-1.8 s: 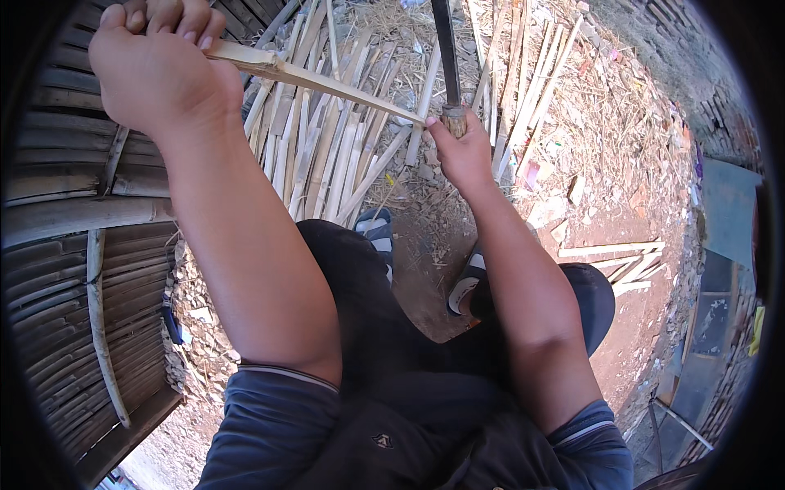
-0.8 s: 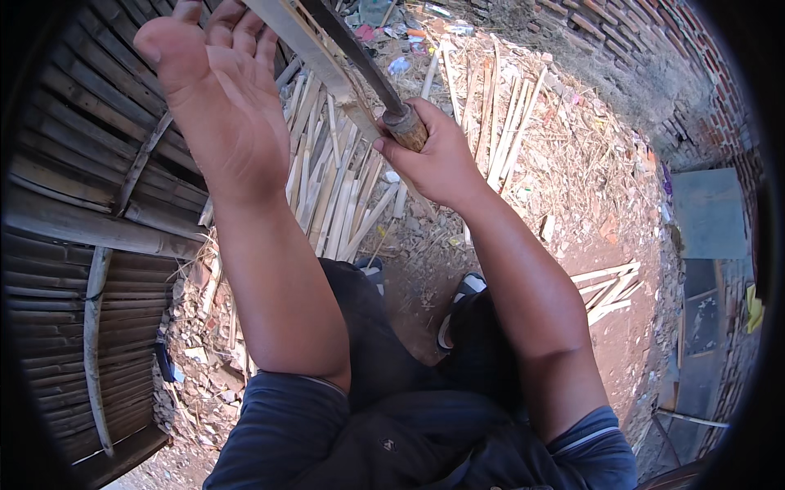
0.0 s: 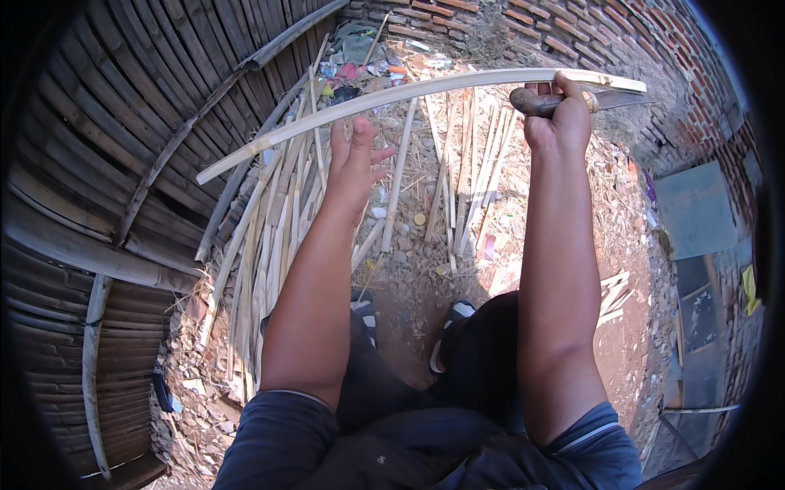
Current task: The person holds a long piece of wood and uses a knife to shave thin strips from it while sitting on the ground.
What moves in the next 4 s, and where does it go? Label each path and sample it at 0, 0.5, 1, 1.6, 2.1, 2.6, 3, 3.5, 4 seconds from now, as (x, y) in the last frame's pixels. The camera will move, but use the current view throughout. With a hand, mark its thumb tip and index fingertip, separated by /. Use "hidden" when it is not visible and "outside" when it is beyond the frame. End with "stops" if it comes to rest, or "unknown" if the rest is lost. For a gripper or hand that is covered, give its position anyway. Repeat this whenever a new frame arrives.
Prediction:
long pale bamboo strip: (411, 89) (314, 160) (334, 167) (349, 162) (339, 168) (339, 170) stops
machete with wooden handle: (599, 100) (480, 197) (465, 200) (436, 191) (411, 234) (409, 240) (423, 205) (431, 193) (413, 235)
left hand: (356, 112)/(350, 121) (237, 116)/(255, 122) (297, 102)/(308, 114) (334, 112)/(353, 124) (312, 118)/(333, 128) (308, 123)/(328, 132) (298, 123)/(318, 131) (301, 121)/(318, 131) (304, 125)/(324, 133)
right hand: (559, 75)/(552, 76) (458, 196)/(457, 198) (442, 214)/(445, 223) (427, 222)/(434, 226) (417, 266)/(426, 263) (415, 275)/(425, 269) (411, 255)/(421, 247) (415, 240)/(421, 230) (412, 272)/(416, 270)

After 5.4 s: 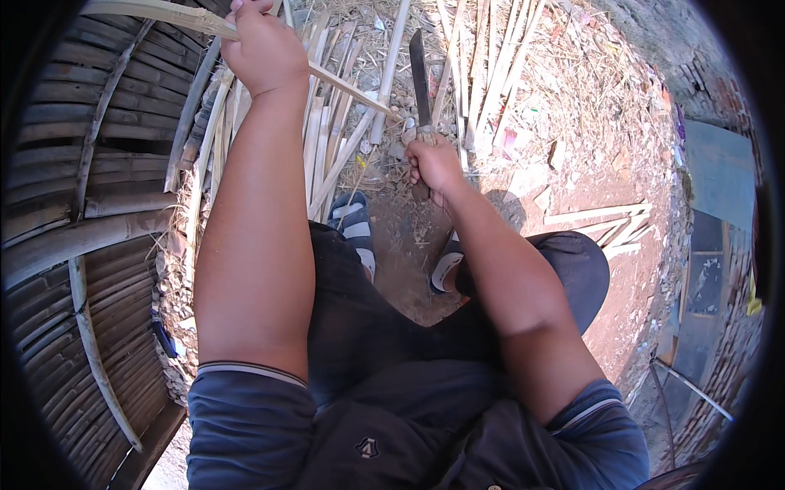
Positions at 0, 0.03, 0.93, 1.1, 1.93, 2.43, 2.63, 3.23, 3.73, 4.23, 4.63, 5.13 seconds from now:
machete with wooden handle: (422, 104) (429, 90) (406, 145) (409, 143) (412, 141) (410, 89) (427, 89) (419, 118) (412, 148) (413, 155) (439, 122) (414, 151)
left hand: (238, 6)/(264, 9) (235, 8)/(261, 10) (233, 14)/(263, 13) (231, 15)/(264, 11) (243, 11)/(260, 11) (235, 2)/(269, 6) (237, 6)/(257, 8) (237, 11)/(260, 12) (227, 24)/(248, 20) (245, 16)/(254, 15) (239, 21)/(257, 15) (246, 16)/(258, 13)
right hand: (409, 150)/(410, 146) (412, 141)/(414, 136) (420, 185)/(430, 177) (416, 185)/(421, 184) (416, 188)/(416, 188) (422, 141)/(439, 135) (420, 156)/(435, 148) (420, 163)/(423, 157) (419, 192)/(424, 191) (426, 186)/(435, 178) (423, 159)/(426, 158) (420, 198)/(425, 197)

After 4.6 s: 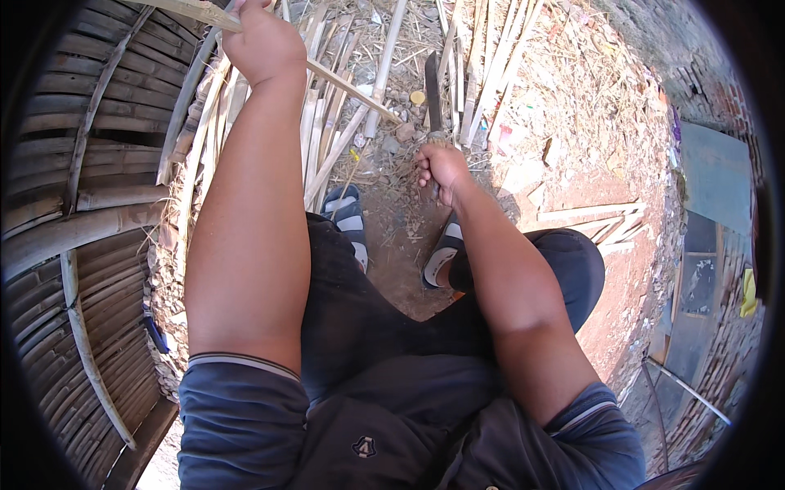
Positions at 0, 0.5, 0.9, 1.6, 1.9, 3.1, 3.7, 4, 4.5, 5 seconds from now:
long pale bamboo strip: (288, 53) (283, 53) (293, 51) (281, 56) (282, 55) (263, 29) (305, 17) outside (382, 5) (438, 48)
machete with wooden handle: (435, 116) (409, 145) (408, 139) (414, 141) (424, 107) (590, 39) (625, 43) (650, 71) (663, 85) (673, 95)
left hand: (237, 10)/(256, 5) (244, 5)/(257, 2) outside/(266, 4) (236, 13)/(253, 7) (237, 11)/(249, 8) unknown
right hand: (418, 154)/(422, 153) (414, 192)/(419, 192) (402, 175)/(408, 176) (410, 175)/(414, 178) (419, 170)/(428, 159) (544, 85)/(545, 84) (561, 59)/(560, 57) (577, 52)/(584, 63) (596, 59)/(605, 74) (594, 67)/(604, 77)

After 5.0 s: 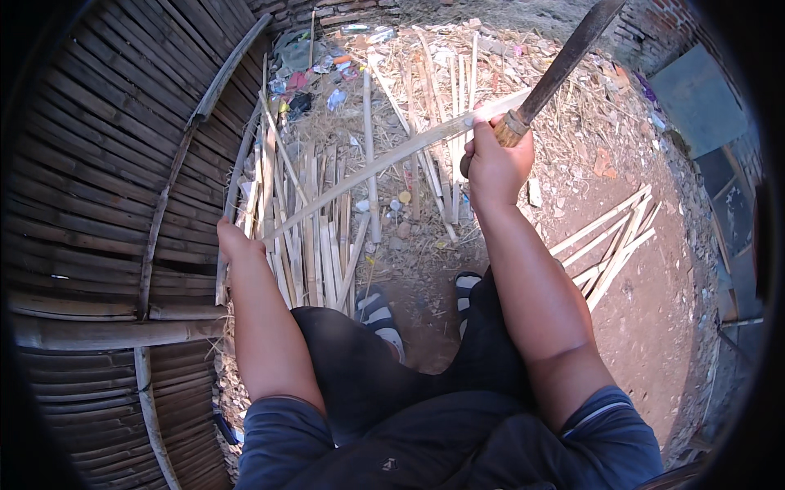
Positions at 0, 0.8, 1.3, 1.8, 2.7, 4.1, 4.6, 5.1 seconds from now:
long pale bamboo strip: (374, 167) (359, 173) (357, 171) (365, 185) (343, 173) (251, 162) (249, 171) (246, 170)
machete with wooden handle: (548, 83) (484, 69) (491, 71) (504, 73) (502, 78) (401, 108) (388, 120) (373, 141)
left hand: (222, 214)/(227, 234) (351, 194)/(347, 192) (348, 195)/(352, 198) (357, 205)/(359, 206) (331, 190)/(332, 191) (247, 175)/(260, 182) (247, 181)/(262, 155) (240, 184)/(263, 157)
right hand: (475, 118)/(488, 118) (447, 127)/(456, 130) (442, 121)/(451, 123) (448, 119)/(461, 125) (454, 124)/(473, 121) (417, 177)/(429, 164) (429, 177)/(445, 160) (434, 178)/(446, 156)

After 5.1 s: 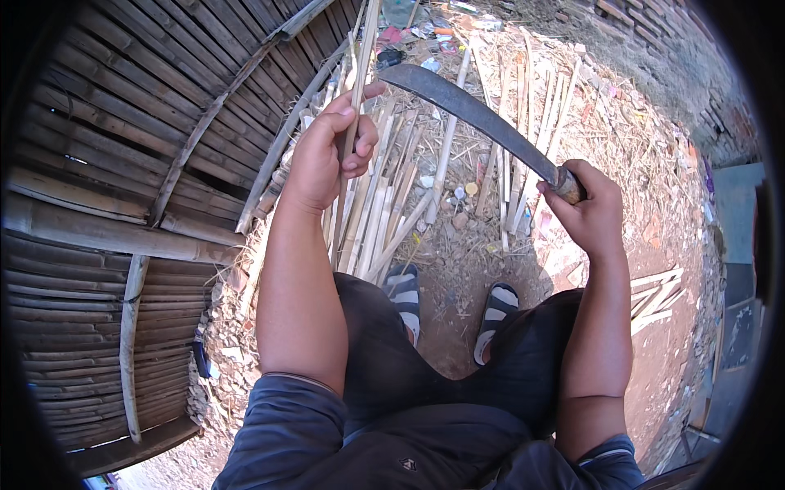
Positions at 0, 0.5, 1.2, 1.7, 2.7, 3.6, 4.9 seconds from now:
long pale bamboo strip: (357, 98) (364, 97) (367, 94) (380, 102) (375, 91) (383, 90) (446, 126)
machete with wooden handle: (497, 127) (496, 124) (503, 117) (508, 108) (503, 111) (502, 111) (538, 105)
left hand: (346, 110)/(380, 92) (354, 110)/(392, 96) (356, 104)/(379, 89) (382, 113)/(394, 98) (363, 100)/(388, 98) (366, 99)/(390, 102) (427, 133)/(438, 148)
right hand: (543, 190)/(561, 173) (543, 187)/(560, 174) (560, 180)/(573, 159) (566, 173)/(577, 154) (568, 174)/(577, 157) (561, 174)/(570, 154) (572, 169)/(585, 151)

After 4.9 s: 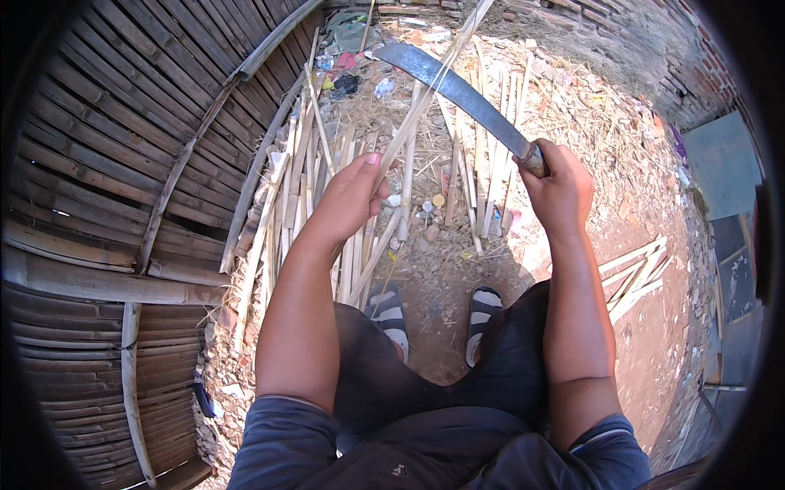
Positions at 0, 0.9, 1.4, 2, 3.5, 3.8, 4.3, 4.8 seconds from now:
long pale bamboo strip: (395, 147) (394, 148) (398, 155) (398, 149) (389, 158) (403, 173) stops
machete with wooden handle: (481, 110) (485, 110) (504, 104) (451, 135) (570, 96) (564, 102) (558, 105) (563, 101)
left hand: (376, 156)/(391, 169) (394, 169)/(390, 179) (387, 181)/(375, 193) (387, 181)/(377, 193) (368, 175)/(362, 196) (389, 183)/(376, 197) (395, 186)/(380, 199) (392, 182)/(374, 193)
right hand: (523, 165)/(533, 145) (508, 168)/(523, 161) (527, 158)/(542, 151) (498, 179)/(509, 158) (541, 142)/(547, 147) (524, 143)/(530, 146) (516, 148)/(526, 151) (519, 148)/(529, 145)

